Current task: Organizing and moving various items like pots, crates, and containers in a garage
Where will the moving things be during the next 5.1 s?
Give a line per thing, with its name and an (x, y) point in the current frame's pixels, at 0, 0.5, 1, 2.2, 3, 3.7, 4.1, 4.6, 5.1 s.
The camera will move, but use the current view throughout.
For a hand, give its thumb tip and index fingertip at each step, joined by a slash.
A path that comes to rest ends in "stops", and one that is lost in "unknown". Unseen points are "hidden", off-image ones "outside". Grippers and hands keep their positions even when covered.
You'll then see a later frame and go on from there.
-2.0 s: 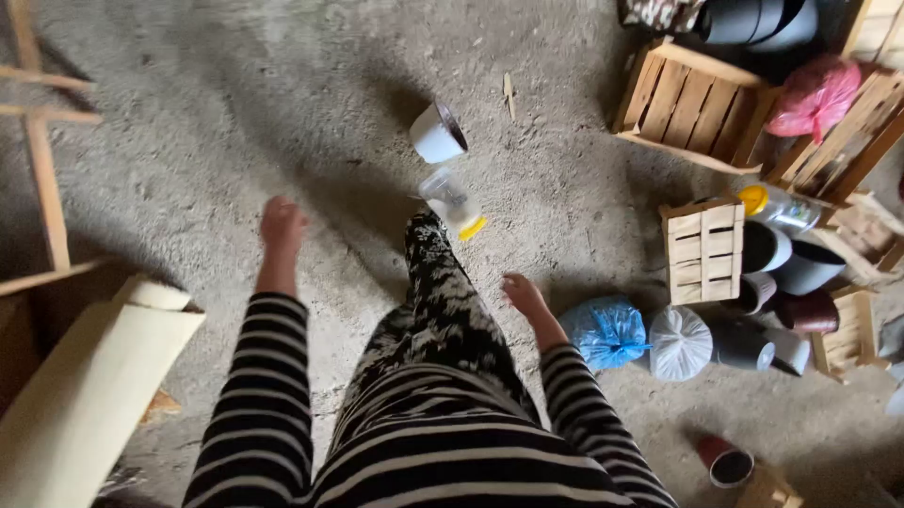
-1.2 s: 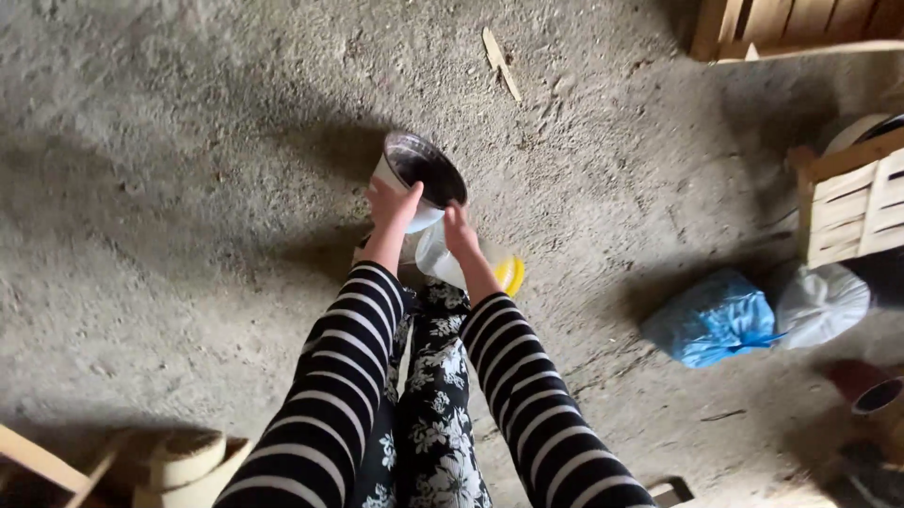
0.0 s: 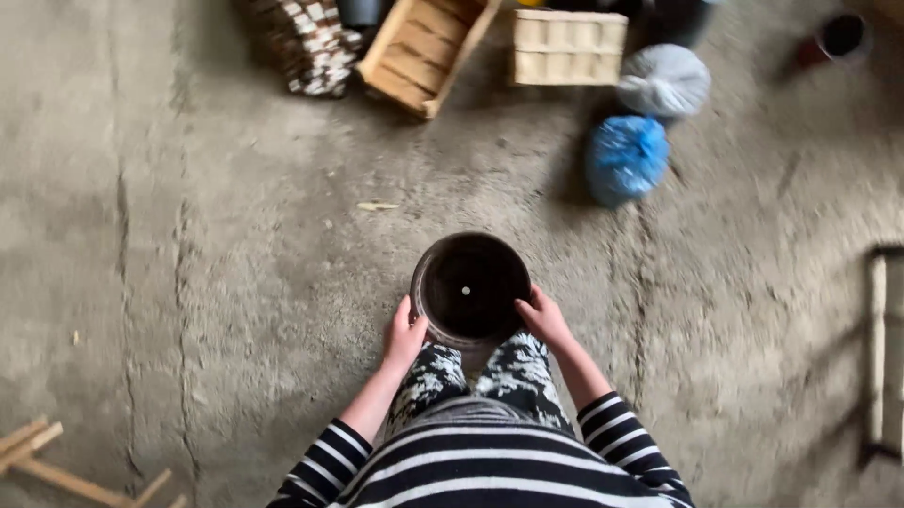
white plastic flowerpot with brown interior: (470, 289) (704, 310) (886, 238) outside outside outside outside outside outside
left hand: (426, 319)/(411, 297) (656, 307)/(648, 277) (834, 228)/(837, 198) outside outside outside outside outside outside
right hand: (513, 303)/(516, 291) (731, 351)/(733, 343) (898, 292)/(898, 287) outside outside outside outside outside outside

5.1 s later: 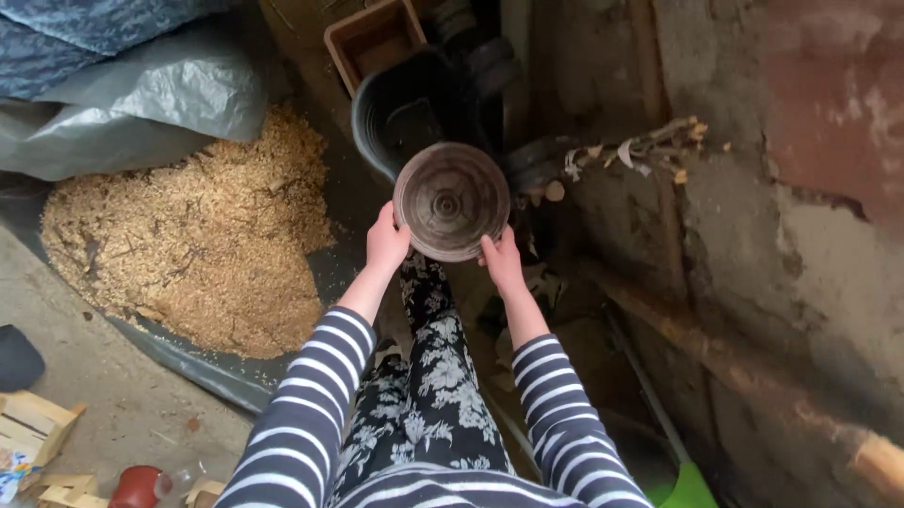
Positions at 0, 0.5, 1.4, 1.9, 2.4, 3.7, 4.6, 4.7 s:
left hand: (407, 226)/(395, 201) (409, 242)/(387, 218) (310, 496)/(303, 480) outside outside outside outside outside
right hand: (486, 236)/(500, 222) (487, 246)/(518, 227) (303, 438)/(279, 411) outside outside outside outside outside

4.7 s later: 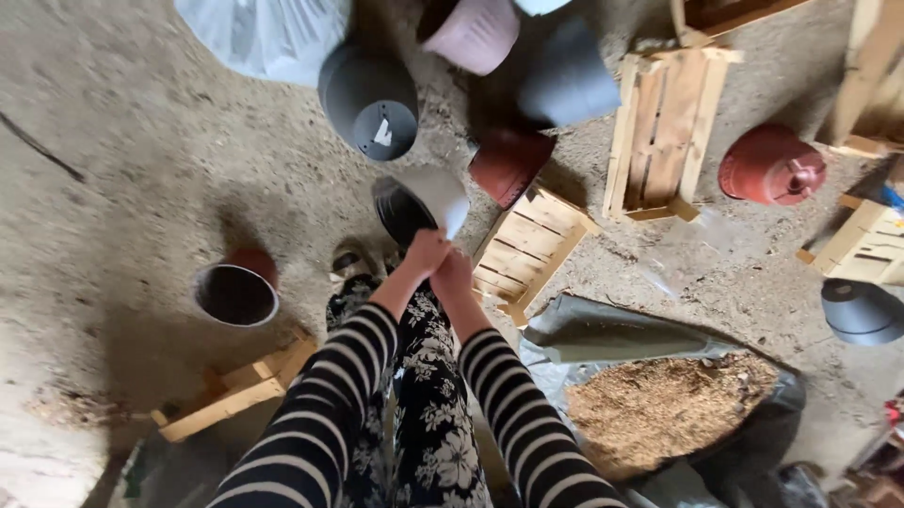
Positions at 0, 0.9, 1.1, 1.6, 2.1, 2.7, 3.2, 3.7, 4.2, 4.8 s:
white plastic flowerpot with chipped rim: (421, 206) outside outside outside outside outside outside outside stops
left hand: (450, 245)/(439, 252) outside/(392, 495) outside outside outside outside outside outside outside outside
right hand: (432, 269)/(433, 261) outside outside outside outside outside outside outside outside outside

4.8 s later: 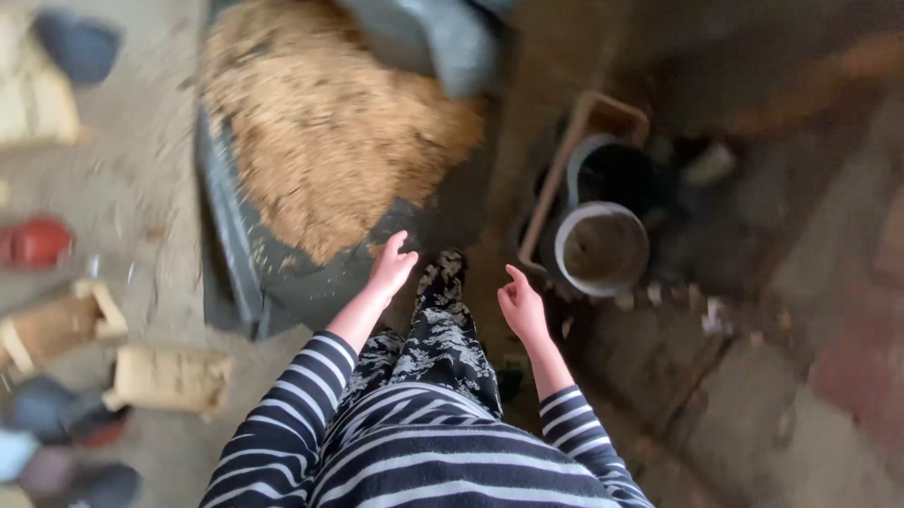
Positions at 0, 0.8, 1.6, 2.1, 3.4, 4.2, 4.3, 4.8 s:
red-brown plastic flowerpot with black interior: (99, 421) (99, 421) (99, 421) (99, 421) (68, 441) (30, 493) (34, 500) outside
left hand: (418, 255)/(405, 235) outside outside outside (64, 460)/(71, 460) outside outside outside
right hand: (502, 294)/(509, 269) (194, 419)/(171, 405) outside (8, 460)/(13, 450) (71, 483)/(73, 479) (42, 505)/(53, 470) outside/(87, 479) outside

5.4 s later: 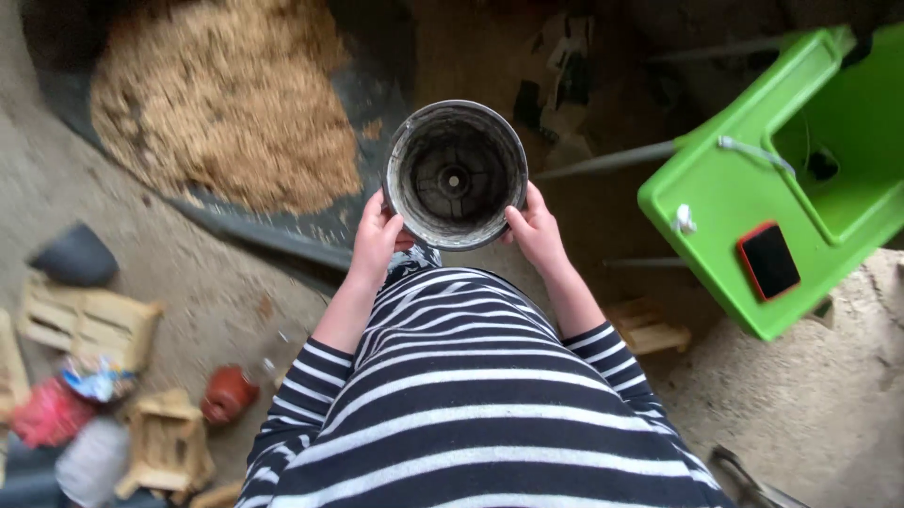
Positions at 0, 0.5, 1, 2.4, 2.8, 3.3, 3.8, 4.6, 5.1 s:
red-brown plastic flowerpot with black interior: (455, 175) outside outside outside outside outside hidden hidden hidden
left hand: (400, 218)/(389, 190) outside outside outside (312, 18)/(299, 29) (425, 284)/(419, 290) (489, 339)/(485, 342) (468, 496)/(475, 487) outside
right hand: (509, 212)/(516, 181) outside outside outside outside (330, 162)/(294, 158) (313, 286)/(287, 293) outside outside

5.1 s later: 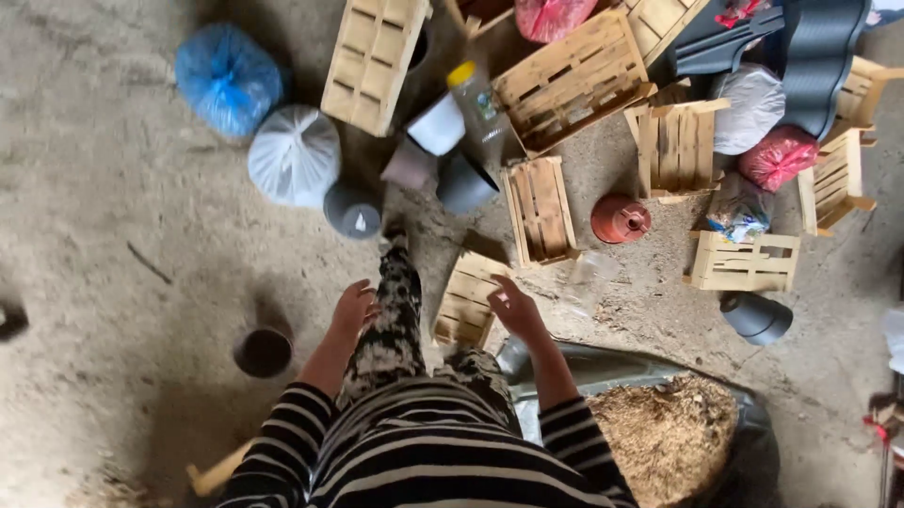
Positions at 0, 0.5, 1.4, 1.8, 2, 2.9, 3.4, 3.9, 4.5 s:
pale blue plastic flowerpot with dark interior: (436, 124) (436, 124) (426, 129) (440, 145) (450, 173) (455, 324) outside outside outside
left hand: (372, 293)/(366, 279) (397, 168)/(394, 164) (446, 146)/(444, 149) (446, 163)/(452, 163) (423, 166)/(436, 149) (409, 294)/(432, 257) outside/(418, 503) outside outside
right hand: (491, 295)/(493, 273) (441, 148)/(439, 142) (444, 138)/(463, 138) (460, 177)/(477, 173) (466, 216)/(486, 210) (449, 393)/(481, 386) outside outside outside

